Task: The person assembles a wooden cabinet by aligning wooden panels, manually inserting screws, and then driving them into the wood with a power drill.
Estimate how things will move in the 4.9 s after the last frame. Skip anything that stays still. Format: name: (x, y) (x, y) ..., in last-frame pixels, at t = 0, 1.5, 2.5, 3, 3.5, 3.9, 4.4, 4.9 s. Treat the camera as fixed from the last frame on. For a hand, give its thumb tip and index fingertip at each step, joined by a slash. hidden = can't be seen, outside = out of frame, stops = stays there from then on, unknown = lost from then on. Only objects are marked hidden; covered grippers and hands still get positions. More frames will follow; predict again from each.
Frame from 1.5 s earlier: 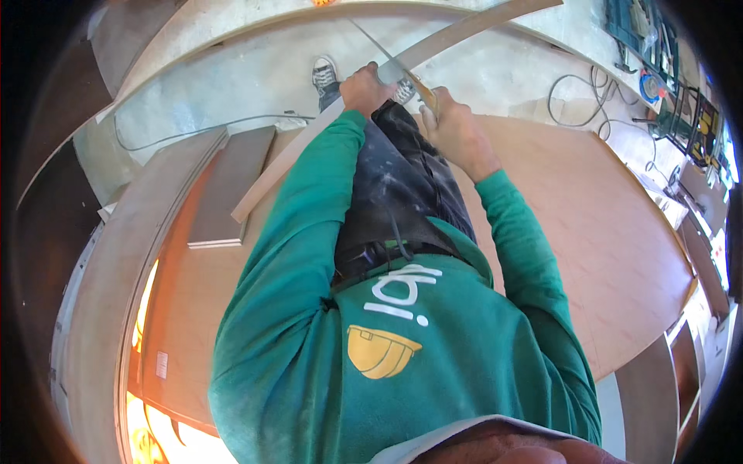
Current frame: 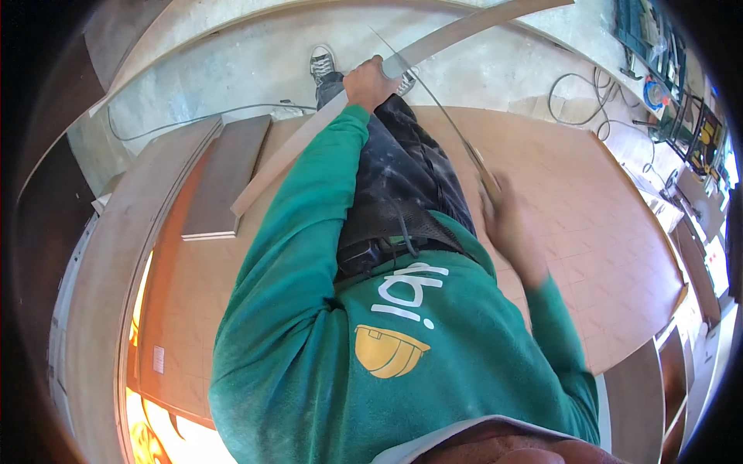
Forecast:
hand saw with wooden handle: (447, 116) (396, 50) (445, 113) (462, 137) (470, 149) (442, 113) (431, 84) (429, 85)
plywood strip: (302, 140) (288, 142) (255, 181) (247, 194) (375, 70) (265, 159) (261, 159) (381, 62)
plywood strip offcut: (482, 20) (491, 23) (483, 18) (478, 22) (474, 18) (482, 24) (495, 28) (471, 16)
left hand: (402, 78)/(380, 68) (410, 77)/(385, 59) (409, 71)/(382, 58) (409, 72)/(384, 62) (405, 70)/(381, 59) (402, 73)/(378, 60) (406, 82)/(385, 63) (400, 60)/(377, 50)
right hand: (482, 193)/(489, 170) (427, 85)/(434, 69) (478, 197)/(486, 174) (497, 230)/(507, 205) (501, 234)/(511, 208) (478, 180)/(485, 157) (457, 148)/(468, 126) (459, 137)/(466, 116)

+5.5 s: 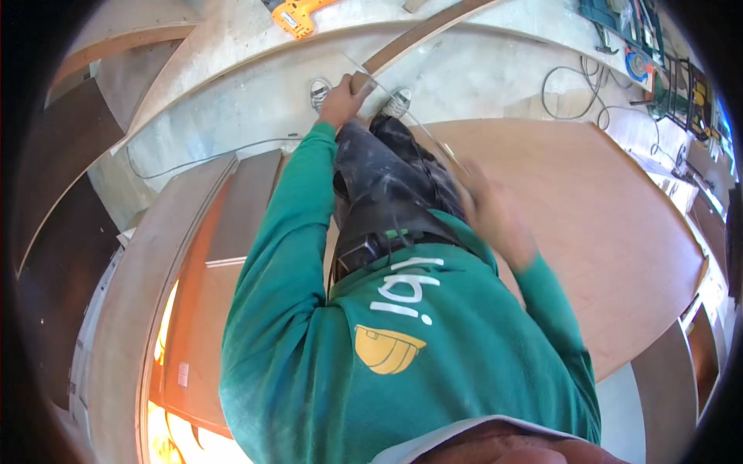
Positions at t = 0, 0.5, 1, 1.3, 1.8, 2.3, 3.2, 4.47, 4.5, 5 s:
hand saw with wooden handle: (416, 122) (483, 156) (628, 183) (715, 264) (619, 52) outside outside outside stops
plywood strip: (358, 86) (354, 83) (327, 101) (288, 85) hidden (115, 20) outside (98, 58) (96, 69) (90, 67)
plywood strip offcut: (430, 27) (449, 24) stops
left hand: (374, 86)/(351, 84) (374, 85)/(352, 81) (389, 73)/(350, 40) outside unknown
right hand: (461, 189)/(468, 168) (499, 209)/(505, 194) (551, 199)/(558, 186) (547, 240)/(577, 211) (566, 111)/(556, 104) (546, 19)/(556, 1) (526, 43)/(537, 37) (490, 1)/outside outside outside

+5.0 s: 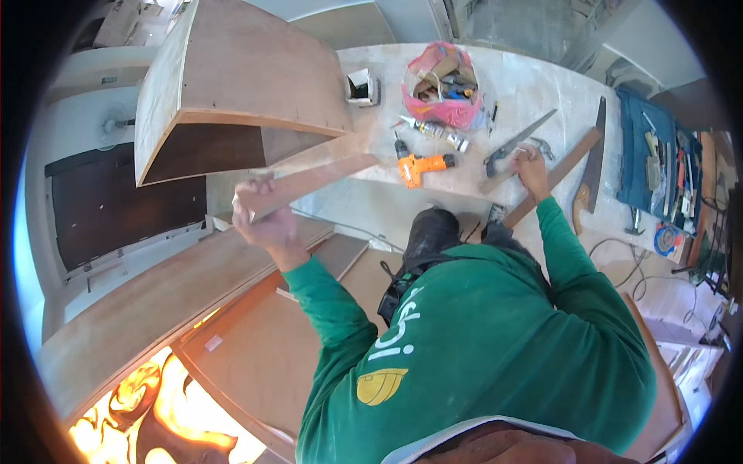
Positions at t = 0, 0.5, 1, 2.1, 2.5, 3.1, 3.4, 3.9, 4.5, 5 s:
plywood strip: (311, 181) (269, 138) (248, 112) (409, 155) (345, 177) (363, 172) stops
wooden hand plane: hidden (446, 70) (460, 76) (502, 178) (428, 265) (400, 259) (396, 231) (388, 227) (402, 217) (399, 216)
left hand: (230, 205)/(250, 189) (214, 163)/(235, 157) (202, 150)/(233, 139) (411, 178)/(418, 160) (388, 214)/(397, 199) (383, 204)/(397, 199) (372, 196)/(391, 199) stops
right hand: (520, 152)/(515, 146) (472, 79)/(471, 70) (475, 82)/(476, 62) (512, 213)/(542, 196) (446, 265)/(451, 260) (418, 253)/(407, 249) (406, 226)/(400, 222) (398, 220)/(389, 222) (408, 212)/(402, 211) (408, 209)/(404, 211)

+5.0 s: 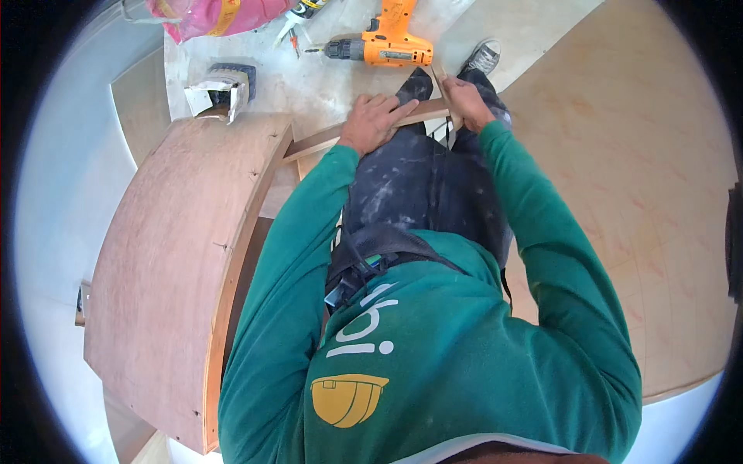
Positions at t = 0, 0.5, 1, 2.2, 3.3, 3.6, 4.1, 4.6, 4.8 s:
wooden hand plane: (446, 99) (455, 114) (450, 106) (448, 98) outside outside stops
left hand: (393, 123)/(418, 99) (394, 123)/(418, 99) (393, 123)/(419, 103) (394, 125)/(417, 101) (430, 186)/(427, 159) (448, 194)/(446, 177) (400, 153)/(410, 148) (403, 165)/(399, 166) (402, 151)/(411, 153)
right hand: (441, 79)/(439, 84) (452, 95)/(447, 101) (449, 90)/(441, 97) (447, 83)/(440, 87) outside (458, 31)/(459, 5) (542, 85)/(550, 86) (558, 78)/(564, 83) (534, 81)/(543, 78)

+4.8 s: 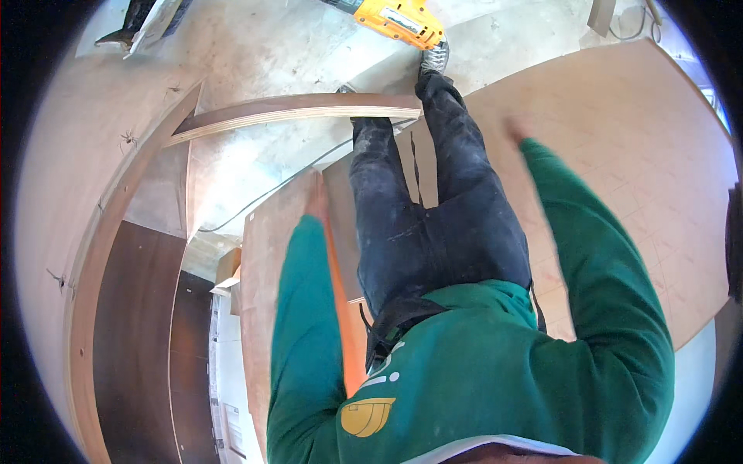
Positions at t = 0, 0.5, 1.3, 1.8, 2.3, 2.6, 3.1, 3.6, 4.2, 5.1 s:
plywood strip: (293, 107) (293, 107) (293, 107) (293, 107) (265, 110) (217, 137) (304, 202) (198, 266) (216, 145) (219, 101)
left hand: (321, 165)/(329, 169) (362, 160)/(356, 150) (349, 167)/(337, 162) (352, 149)/(368, 145) (307, 189)/(311, 183) (275, 157)/(258, 141) (283, 147)/(260, 98) (239, 155)/(184, 123) (263, 132)/(247, 105) (318, 196)/(324, 178)
right hand: (497, 111)/(503, 109) (451, 115)/(458, 114) (378, 155)/(380, 149) (358, 133)/(353, 140) (363, 72)/(365, 75) (354, 103)/(363, 81) (409, 177)/(413, 125) (392, 225)/(412, 96) (494, 135)/(477, 126) (528, 236)/(518, 207)

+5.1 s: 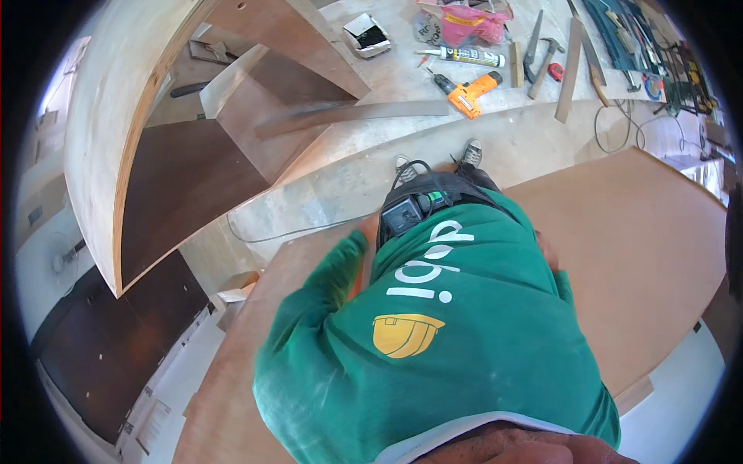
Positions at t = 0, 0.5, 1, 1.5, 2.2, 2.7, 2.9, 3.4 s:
plywood strip: (354, 113) (354, 113) (354, 113) (354, 113) (356, 114) (369, 124) (359, 138) (221, 229)
left hand: (388, 195)/(391, 194) (379, 218)/(382, 217) (392, 187)/(390, 186) (383, 168)/(378, 165) (394, 128)/(385, 104) (415, 130)/(418, 110) (388, 144)/(377, 125) (236, 212)/(212, 221)
right hand: (525, 233)/(518, 225) (516, 201)/(511, 204) (513, 238)/(516, 227) (497, 244)/(496, 238) (522, 248)/(519, 244) (540, 230)/(536, 228) (539, 196)/(534, 195) (486, 115)/(482, 117)

